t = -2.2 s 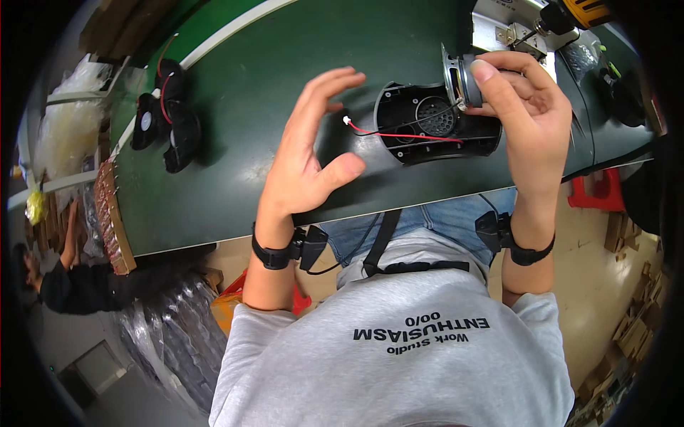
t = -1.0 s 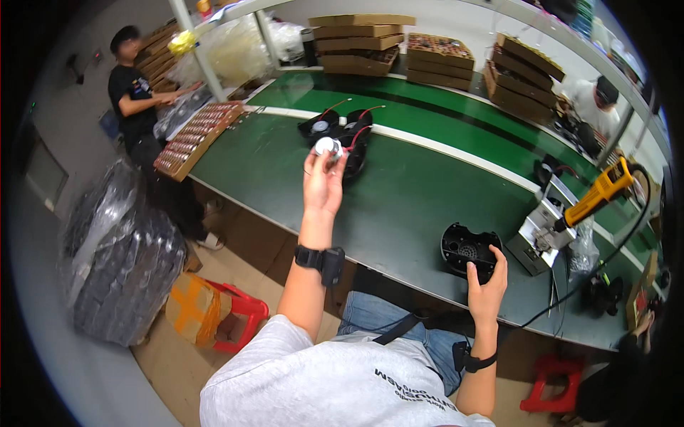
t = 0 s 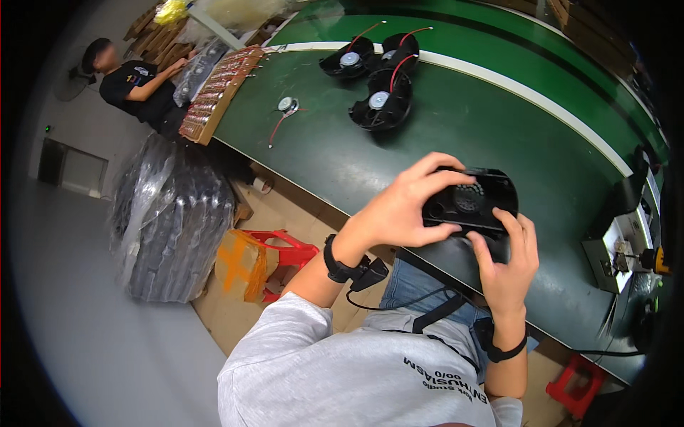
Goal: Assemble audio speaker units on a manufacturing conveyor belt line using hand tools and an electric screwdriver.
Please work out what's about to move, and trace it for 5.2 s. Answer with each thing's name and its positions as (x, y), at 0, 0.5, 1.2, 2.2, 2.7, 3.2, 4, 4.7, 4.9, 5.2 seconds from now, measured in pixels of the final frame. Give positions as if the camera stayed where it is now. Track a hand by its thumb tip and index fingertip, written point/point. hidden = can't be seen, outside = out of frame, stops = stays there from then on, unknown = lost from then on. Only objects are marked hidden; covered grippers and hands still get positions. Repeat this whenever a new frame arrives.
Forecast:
empty black speaker housing: (470, 201) (234, 107) (257, 107) stops
black speaker housing with wired driver: (382, 105) (382, 105) (440, 133) (560, 280) (560, 283) (555, 279) (555, 279) (562, 274) stops
yellow electric screwdriver: (654, 259) (654, 259) (654, 259) (654, 259) (654, 259) hidden hidden (640, 277) (637, 271) (636, 273)
left hand: (452, 231)/(471, 182) (239, 111)/(229, 118) (430, 158)/(422, 101) (531, 290)/(574, 257) (527, 292)/(557, 285) (523, 292)/(548, 290) (523, 298)/(548, 291) (546, 295)/(562, 281) (547, 283)/(553, 281) (550, 282)/(555, 279)
right hand: (474, 237)/(498, 208) (512, 266)/(533, 238) (529, 277)/(546, 256) (550, 282)/(569, 270) (639, 313)/(646, 303) unknown

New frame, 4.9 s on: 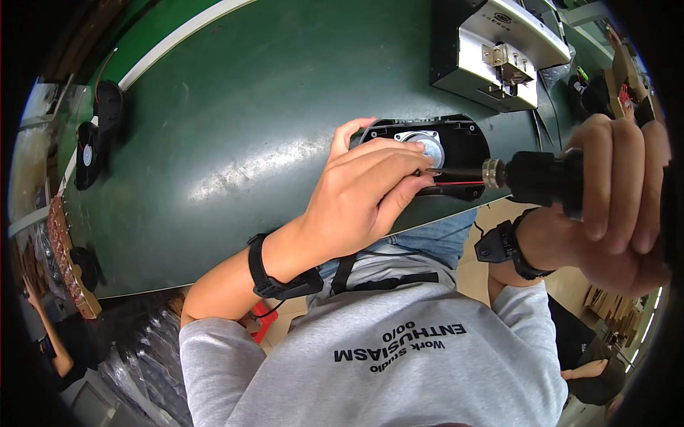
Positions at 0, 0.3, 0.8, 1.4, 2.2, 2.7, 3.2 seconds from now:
yellow electric screwdriver: (604, 181) (599, 183) (609, 177) (531, 132) (515, 132) stops
left hand: (417, 179)/(423, 169) (420, 178)/(425, 167) (427, 199)/(434, 172) (420, 202)/(427, 190) stops

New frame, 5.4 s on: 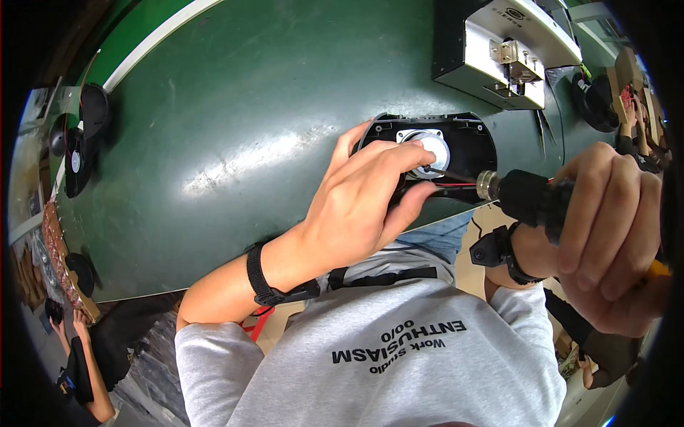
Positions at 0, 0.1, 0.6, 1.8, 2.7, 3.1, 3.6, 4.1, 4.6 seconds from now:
yellow electric screwdriver: (598, 226) (607, 216) (560, 165) (555, 175) (641, 112) hidden hidden hidden hidden
left hand: (418, 186)/(423, 158) (425, 201)/(426, 166) (414, 207)/(429, 188) (420, 215)/(430, 193) (408, 206)/(424, 175) (404, 202)/(420, 175) (403, 206)/(416, 178) (411, 202)/(422, 174) (433, 228)/(443, 178)
right hand: (645, 304)/(652, 259) (646, 304)/(651, 271) (641, 230)/(626, 128) (597, 211)/(610, 108) unknown

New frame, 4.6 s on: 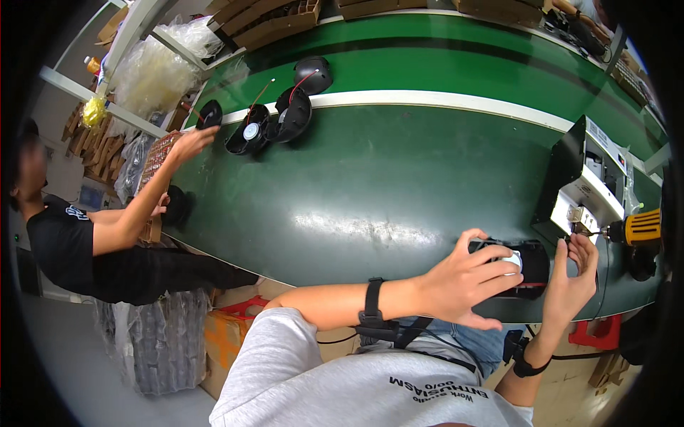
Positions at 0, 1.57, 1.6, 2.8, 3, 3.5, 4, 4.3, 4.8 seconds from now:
black speaker housing with wired driver: (511, 267) (510, 262) (510, 262) (510, 262) (510, 262) (510, 262) (498, 267) (494, 258) (483, 268)
right hand: (566, 242)/(576, 237) (560, 239)/(572, 235) (560, 233)/(571, 231) (560, 236)/(571, 232) (562, 237)/(573, 233) (550, 240)/(566, 234) (543, 254)/(566, 243) (544, 252)/(567, 240) (538, 267)/(553, 258)

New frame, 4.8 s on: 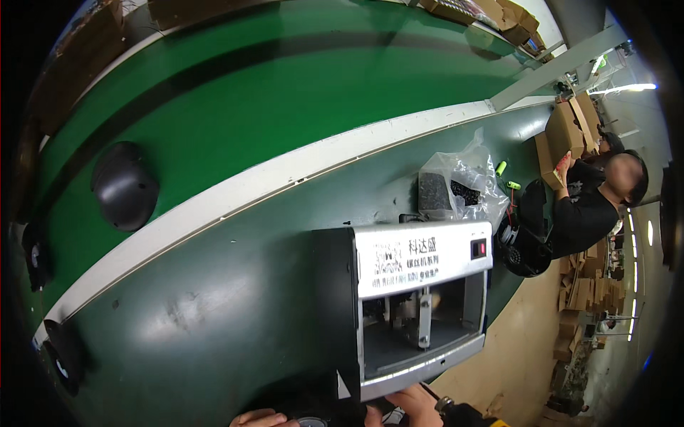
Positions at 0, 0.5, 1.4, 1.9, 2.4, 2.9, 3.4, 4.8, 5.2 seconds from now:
black speaker housing with wired driver: (308, 412) (303, 409) (312, 406) (313, 410) (312, 403) (313, 404) (321, 401) (221, 356) (209, 139)
yellow electric screwdriver: (476, 418) (476, 418) (476, 418) hidden hidden outside outside outside outside
left hand: outside outside (300, 424)/(309, 421) (305, 425)/(315, 423) (310, 422)/(315, 420) (311, 423)/(314, 420) (317, 423)/(324, 422) (229, 363)/(216, 359) (189, 139)/(175, 116)
right hand: (367, 403)/(383, 388) (370, 400)/(385, 386) (459, 425)/(495, 404) unknown

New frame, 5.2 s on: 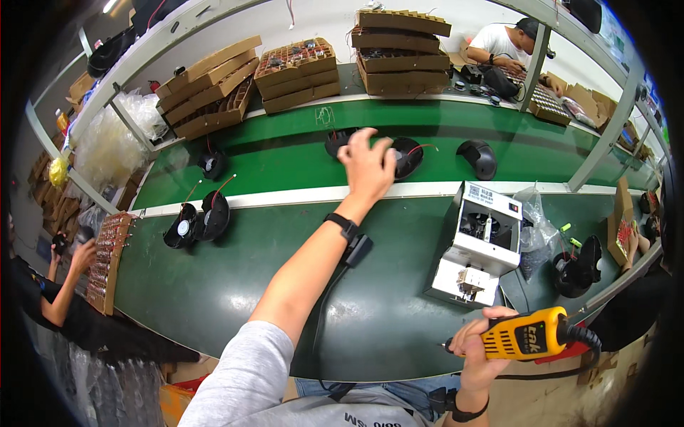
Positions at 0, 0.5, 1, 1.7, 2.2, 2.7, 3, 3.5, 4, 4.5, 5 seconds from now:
black speaker housing with wired driver: (341, 142) (335, 170) (357, 312) (392, 325) (392, 326) (395, 328) (403, 330) (395, 327) stops
yellow electric screwdriver: (518, 336) (550, 263) (526, 241) (526, 241) (526, 241) (526, 241) (526, 241) (560, 264) (558, 263) (559, 279) (557, 275)
left hand: (392, 155)/(387, 142) (348, 192)/(336, 181) (372, 369)/(367, 307) (380, 350)/(381, 299) (379, 351)/(388, 306) (377, 356)/(394, 332) (379, 355)/(396, 337) (378, 359)/(397, 341) (381, 352)/(395, 341) unknown
right hand: (465, 333)/(490, 310) (478, 300)/(506, 275) (416, 309)/(405, 293) (393, 334)/(408, 322) (388, 337)/(403, 321) (393, 338)/(405, 319) (562, 259)/(576, 229) (539, 250)/(544, 224) (509, 250)/(529, 241) (526, 260)/(539, 234) (501, 264)/(515, 235)

